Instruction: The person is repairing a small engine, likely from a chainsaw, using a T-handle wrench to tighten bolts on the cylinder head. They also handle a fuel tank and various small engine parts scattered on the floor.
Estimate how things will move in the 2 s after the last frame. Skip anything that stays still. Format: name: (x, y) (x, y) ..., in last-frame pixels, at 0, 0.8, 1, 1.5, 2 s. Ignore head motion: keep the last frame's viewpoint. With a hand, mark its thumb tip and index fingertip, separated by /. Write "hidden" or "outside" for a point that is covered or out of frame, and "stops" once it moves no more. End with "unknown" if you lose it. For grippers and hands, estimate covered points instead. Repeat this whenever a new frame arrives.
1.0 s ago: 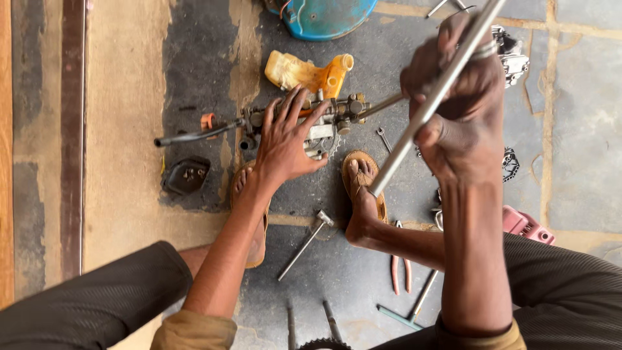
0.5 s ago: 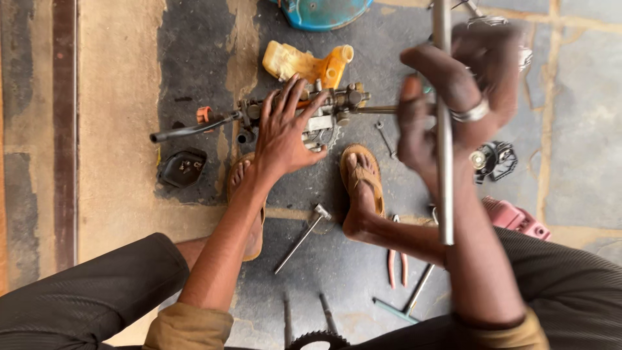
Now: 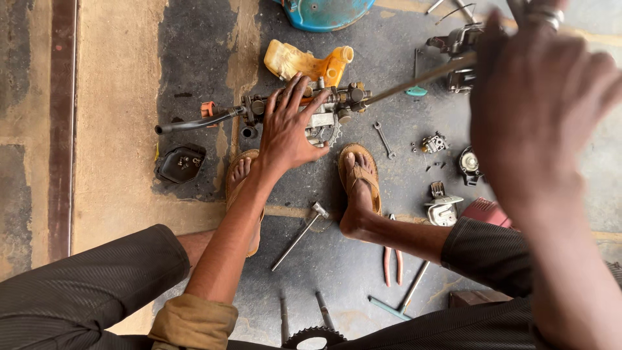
large steel T-handle wrench: (457, 65) (452, 95) (466, 97) (445, 132) (436, 70)
right hand: (484, 39)/(531, 18) (455, 107)/(451, 84) (439, 84)/(449, 62) (415, 68)/(427, 65) (424, 102)/(447, 70)

